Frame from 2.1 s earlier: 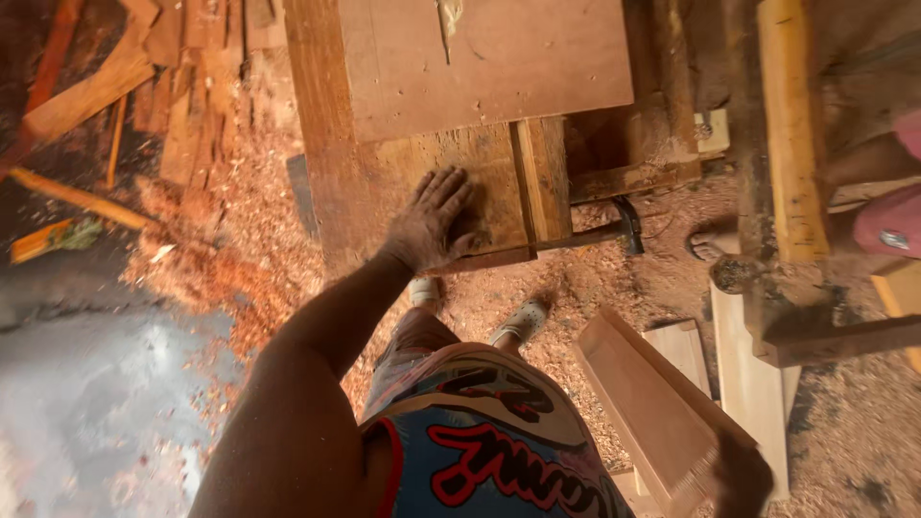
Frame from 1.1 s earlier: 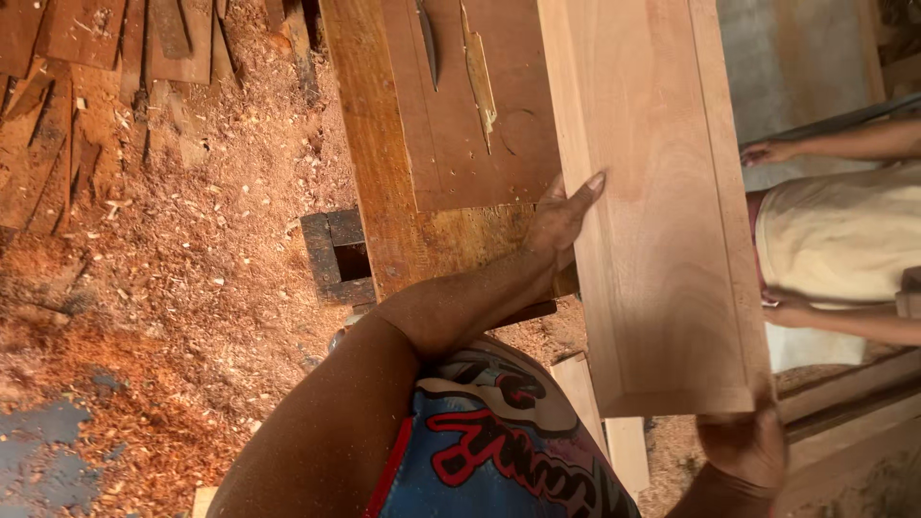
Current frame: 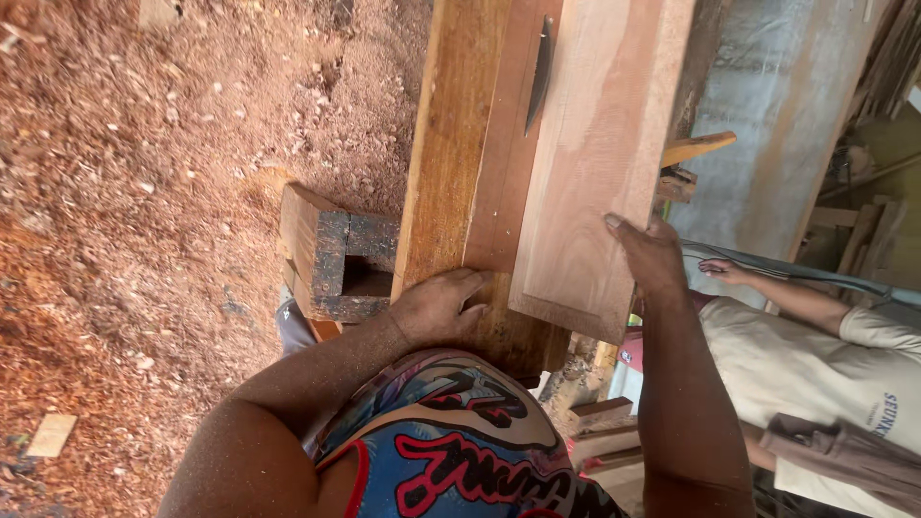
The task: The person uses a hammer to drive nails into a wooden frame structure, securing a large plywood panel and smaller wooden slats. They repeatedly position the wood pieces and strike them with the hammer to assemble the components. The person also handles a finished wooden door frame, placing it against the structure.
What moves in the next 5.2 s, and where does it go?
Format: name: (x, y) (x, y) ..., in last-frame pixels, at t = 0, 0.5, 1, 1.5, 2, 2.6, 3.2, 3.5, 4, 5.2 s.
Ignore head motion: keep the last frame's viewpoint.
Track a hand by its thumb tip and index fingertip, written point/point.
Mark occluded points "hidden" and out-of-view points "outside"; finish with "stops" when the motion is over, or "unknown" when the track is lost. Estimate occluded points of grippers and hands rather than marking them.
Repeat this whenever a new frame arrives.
wooden cabinet door panel: (604, 144) (606, 118) (595, 119) (605, 121) (599, 143) (587, 315) (598, 463) (597, 453) (575, 460) (563, 375)
left hand: (484, 312)/(487, 275) (498, 310)/(498, 268) (497, 312)/(496, 269) (498, 313)/(499, 270) (493, 317)/(493, 269) (468, 273)/(473, 242) (472, 269)/(476, 251) (479, 294)/(477, 261) (508, 307)/(496, 259) (504, 306)/(499, 253)
right hand: (613, 220)/(614, 209) (628, 208)/(627, 197) (623, 203)/(625, 194) (629, 206)/(631, 198) (627, 212)/(628, 212) (605, 407)/(609, 424) outside outside (602, 472)/(596, 477) (584, 373)/(591, 370)

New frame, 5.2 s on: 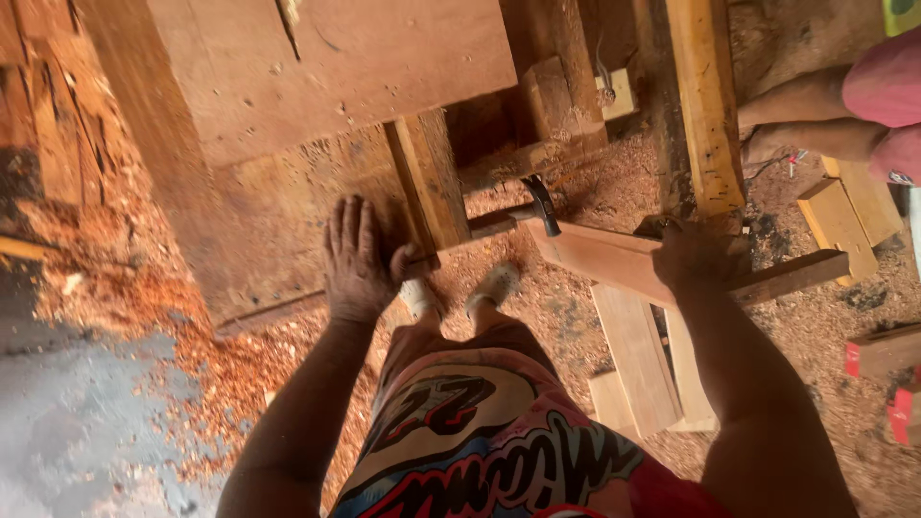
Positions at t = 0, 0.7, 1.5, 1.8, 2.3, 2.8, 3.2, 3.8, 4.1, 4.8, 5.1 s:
wooden cabinet door panel: (612, 259) (568, 310) stops
long wooden slat with notched ends: hidden outside outside outside (637, 323) (314, 280) (283, 349) (343, 456) (363, 511) (366, 494) (378, 479)
claw hammer: (532, 210) (532, 210) (532, 210) (532, 210) (532, 210) (532, 210) (532, 210) (532, 210) (606, 241) (376, 357) (375, 383)
left hand: (409, 245)/(361, 198) (323, 142)/(269, 101) (341, 104)/(288, 52) (503, 67)/outside (427, 310)/(443, 246) (402, 267)/(435, 259) (329, 351)/(280, 286) (363, 505)/(340, 456) outside/(386, 479) (416, 485)/(394, 467) (423, 473)/(401, 453)
right hand: (655, 239)/(673, 228) outside outside outside (835, 257)/outside (538, 367)/(553, 292) (425, 407)/(433, 358) (545, 242)/(556, 232) (578, 244)/(593, 218) (414, 413)/(400, 384) (392, 424)/(375, 392)

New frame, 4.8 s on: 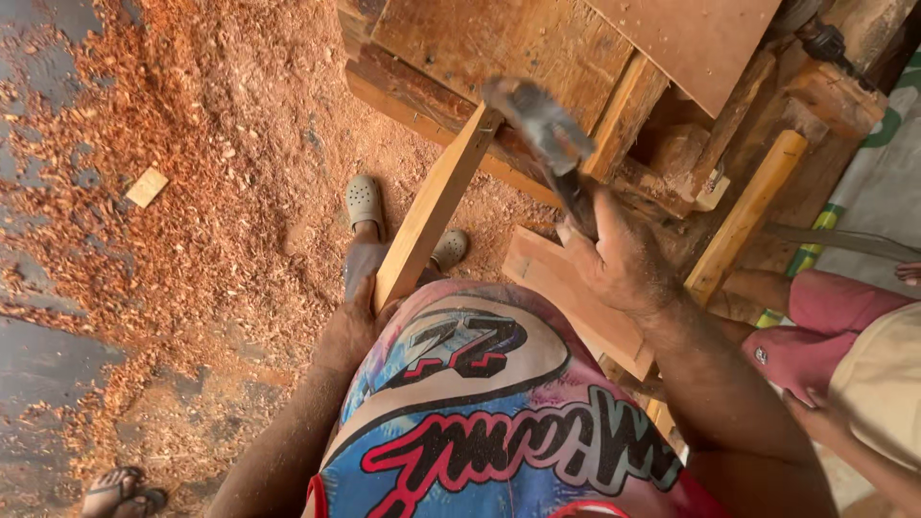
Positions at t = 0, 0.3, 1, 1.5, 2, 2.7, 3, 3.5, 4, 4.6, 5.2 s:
long wooden slat with notched ends: (403, 259) (415, 259) (411, 261) (419, 265) (415, 261) (403, 242) (356, 228) (439, 63) (750, 51) (676, 159) (647, 175)
claw hammer: (558, 165) (533, 183) (612, 119) (633, 128) (613, 147) (581, 129) (587, 123) (669, 252) stops
left hand: (400, 301)/(371, 270) (406, 298)/(382, 265) (403, 288)/(406, 274) (410, 288)/(413, 276) (409, 285)/(413, 278) (395, 283)/(393, 270) (336, 297)/(302, 255) (461, 81)/(515, 74) (617, 180)/(748, 169) (578, 218)/(622, 202) (490, 155)/(511, 139)
right hand: (569, 237)/(578, 205) (542, 226)/(555, 187) (615, 192)/(596, 182) (600, 200)/(604, 197) (586, 199)/(589, 196) (578, 170)/(586, 176) (602, 146)/(625, 125) (625, 323)/(583, 250) (649, 275)/(654, 223) (584, 225)/(611, 218) (597, 233)/(587, 207)

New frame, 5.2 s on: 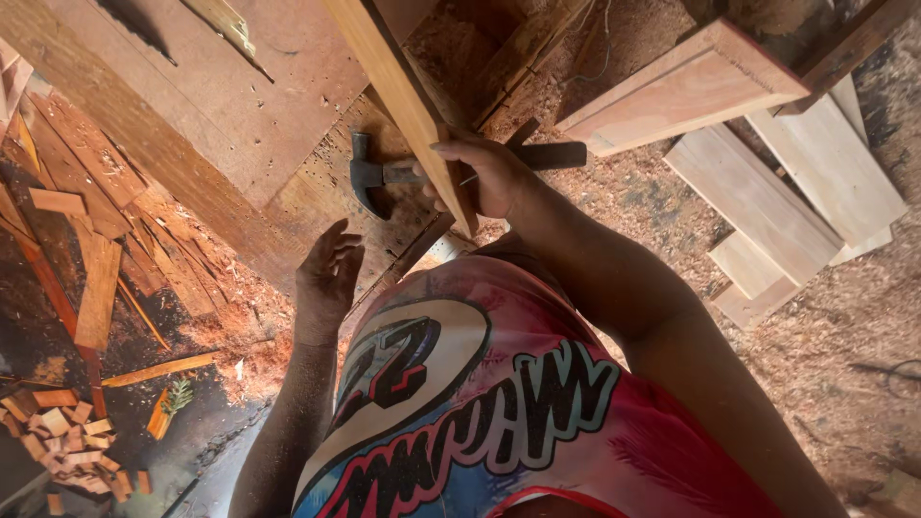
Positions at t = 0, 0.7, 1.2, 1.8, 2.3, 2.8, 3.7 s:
long wooden slat with notched ends: (386, 72) (384, 47) (400, 31) (282, 5) outside (223, 3) outside
left hand: (356, 249)/(346, 222) (351, 247)/(328, 215) (355, 246)/(335, 210) (367, 248)/(347, 211) (272, 175)/(234, 131) (279, 122)/(233, 94) (273, 125)/(226, 103)
right hand: (444, 147)/(424, 139) (446, 174)/(454, 108) (460, 134)/(450, 116) (349, 116)/(358, 53) (293, 102)/(300, 21) (306, 109)/(272, 22) (290, 53)/outside

